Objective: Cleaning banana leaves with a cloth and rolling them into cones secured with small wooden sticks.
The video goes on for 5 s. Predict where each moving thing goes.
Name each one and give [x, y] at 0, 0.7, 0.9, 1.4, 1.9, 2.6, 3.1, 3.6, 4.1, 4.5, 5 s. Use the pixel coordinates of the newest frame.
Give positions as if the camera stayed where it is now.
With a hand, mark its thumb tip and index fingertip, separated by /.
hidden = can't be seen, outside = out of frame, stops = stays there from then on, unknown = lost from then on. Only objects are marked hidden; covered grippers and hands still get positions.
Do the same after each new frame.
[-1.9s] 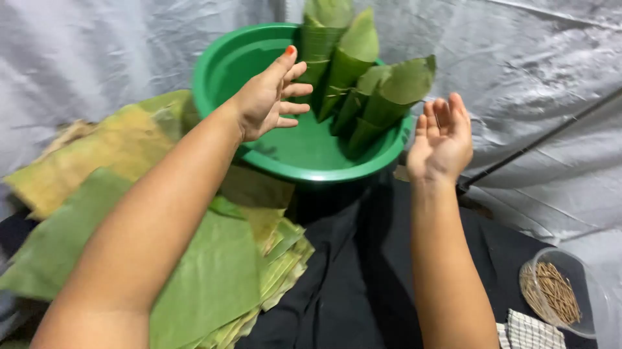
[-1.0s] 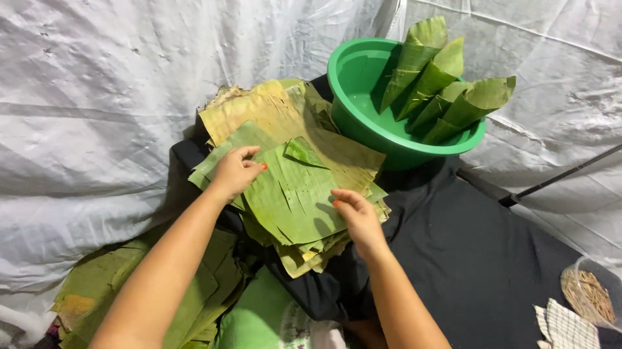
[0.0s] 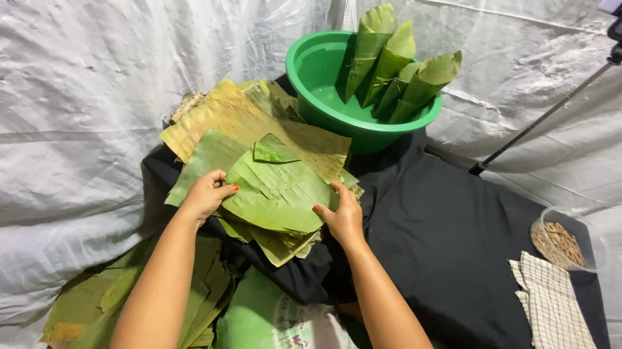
green banana leaf sheet with small slits: [277, 188] [381, 220] [423, 240] [460, 253] [456, 252] [459, 251] [447, 249] [458, 247] [463, 239] [445, 241] [451, 243]
white checkered cloth: [551, 303] [551, 303] [551, 303] [551, 303] [551, 303] [553, 319] [491, 256] [436, 263] [438, 231] [459, 233] [459, 234]
left hand: [239, 190]/[237, 186] [326, 208]/[325, 203] [369, 230]/[368, 228] [404, 251]/[400, 243] [401, 255]/[410, 256] [403, 253]/[409, 249] [400, 251]/[404, 248] [398, 252]/[396, 250] [403, 255]/[402, 252] [406, 259]/[400, 253] [404, 250]/[405, 240]
right hand: [315, 206]/[332, 182] [430, 229]/[430, 226] [477, 248]/[476, 246] [508, 248]/[509, 243] [497, 251]/[507, 241] [534, 309]/[532, 301] [487, 261]/[479, 251] [412, 257]/[410, 238] [414, 225]/[418, 208] [441, 222]/[444, 208] [457, 221]/[456, 212]

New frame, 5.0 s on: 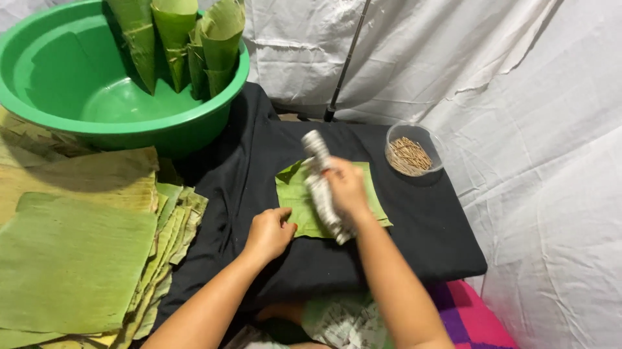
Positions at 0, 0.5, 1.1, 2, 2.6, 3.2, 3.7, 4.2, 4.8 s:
white checkered cloth: [328, 189] [342, 216] [325, 208] [323, 211] [385, 215] [441, 228] [449, 235] stops
left hand: [291, 227]/[289, 214] [289, 229]/[287, 216] [290, 231]/[287, 219] [288, 230]/[286, 220] [287, 230]/[285, 216] [292, 240]/[297, 236] [293, 229]/[299, 227] [274, 226]/[283, 210] [266, 214]/[264, 194]
right hand: [324, 174]/[321, 165] [326, 213]/[326, 194] [309, 206]/[307, 190] [304, 206]/[303, 193] [368, 209]/[368, 195] [423, 219]/[424, 197] [374, 228]/[364, 220] [391, 224]/[376, 217] [361, 171]/[366, 159]

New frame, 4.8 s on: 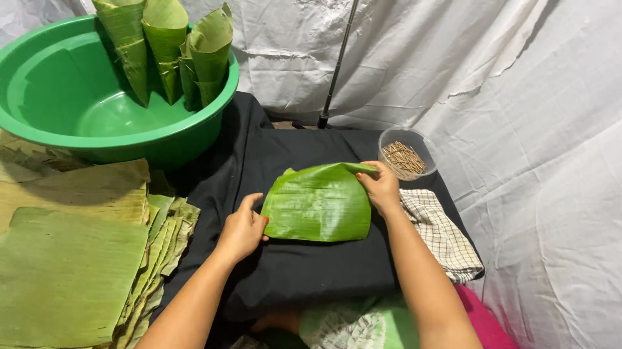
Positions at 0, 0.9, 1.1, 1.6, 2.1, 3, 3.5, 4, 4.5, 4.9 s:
green banana leaf sheet with small slits: [317, 204] [319, 201] [323, 201] [319, 199] [325, 194] [315, 199] [305, 198] [307, 198] [314, 194] [305, 196]
white checkered cloth: [439, 233] [439, 233] [439, 233] [432, 221] [310, 227] [367, 209] [358, 208] [341, 185] [292, 194] [343, 173]
left hand: [263, 221]/[261, 201] [269, 229]/[275, 221] [271, 231]/[275, 219] [260, 228]/[267, 220] [264, 230]/[268, 226] [265, 230]/[277, 225] [262, 231]/[271, 227] stops
right hand: [355, 175]/[360, 163] [337, 199]/[343, 182] [387, 198]/[391, 183] [434, 213]/[422, 193] [288, 224]/[276, 209] [353, 188]/[344, 180] [337, 207]/[329, 197] [345, 175]/[328, 167] [279, 202]/[269, 191] [330, 168]/[327, 160]

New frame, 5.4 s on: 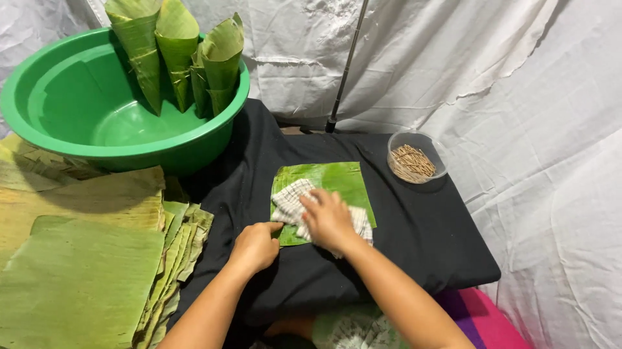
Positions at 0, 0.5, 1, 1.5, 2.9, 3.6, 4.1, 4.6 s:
green banana leaf sheet with small slits: [323, 199] [319, 203] [323, 199] [319, 204] [319, 212] [322, 208] [320, 210] [319, 196]
white checkered cloth: [319, 214] [367, 199] [330, 221] [387, 214] [449, 235] stops
left hand: [273, 241]/[279, 228] [273, 243]/[278, 229] [273, 242]/[279, 228] [270, 244]/[277, 230] [274, 219]/[272, 197] [277, 227]/[275, 219] [273, 222]/[273, 215] [269, 202]/[271, 204]
right hand: [305, 214]/[299, 200] [355, 195]/[357, 181] [314, 224]/[310, 212] [377, 206]/[374, 198] [379, 213]/[372, 212] [363, 194]/[365, 192] [363, 196]/[364, 194] [368, 191]/[369, 188]

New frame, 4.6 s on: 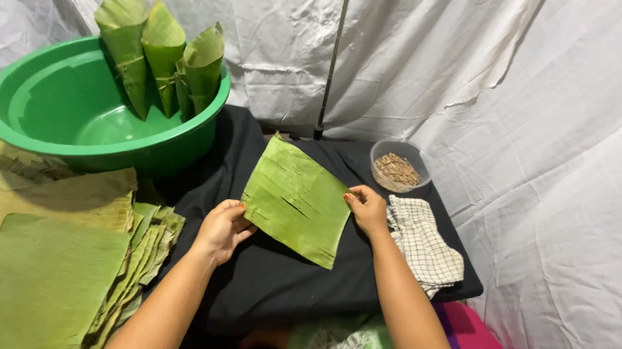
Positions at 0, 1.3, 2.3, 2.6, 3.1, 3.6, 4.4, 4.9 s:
green banana leaf sheet with small slits: [295, 201] [299, 182] [308, 213] [311, 210] [308, 208] [310, 204] [309, 195] [306, 190]
left hand: [243, 206]/[246, 207] [270, 210]/[266, 193] [269, 220]/[297, 188] [273, 225]/[301, 199] [267, 226]/[296, 209] [282, 262]/[297, 219] [279, 227]/[281, 211] [270, 207]/[274, 214]
right hand: [347, 196]/[348, 194] [350, 194]/[351, 188] [352, 163]/[325, 166] [351, 161]/[316, 182] [345, 167]/[314, 190] [343, 167]/[315, 189] [342, 170]/[317, 188] [319, 200]/[316, 195]

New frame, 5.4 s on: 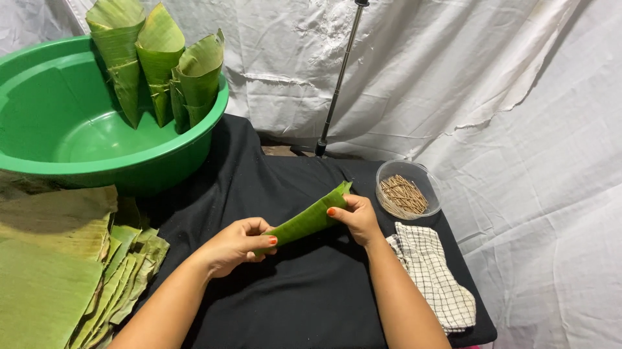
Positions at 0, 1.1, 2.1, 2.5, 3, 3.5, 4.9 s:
green banana leaf sheet with small slits: [306, 220] [303, 211] [299, 222] [294, 221] [294, 224] [302, 229] [300, 213]
left hand: [276, 240]/[267, 241] [290, 243]/[291, 205] [262, 239]/[274, 207] [255, 241]/[267, 208] [261, 243]/[270, 214] [282, 280]/[288, 246] [269, 249]/[264, 238]
right hand: [326, 209]/[334, 213] [322, 217]/[336, 230] [325, 214]/[330, 210] [313, 228]/[307, 227] [307, 226]/[312, 234] [312, 227]/[317, 236] [335, 201]/[333, 211]

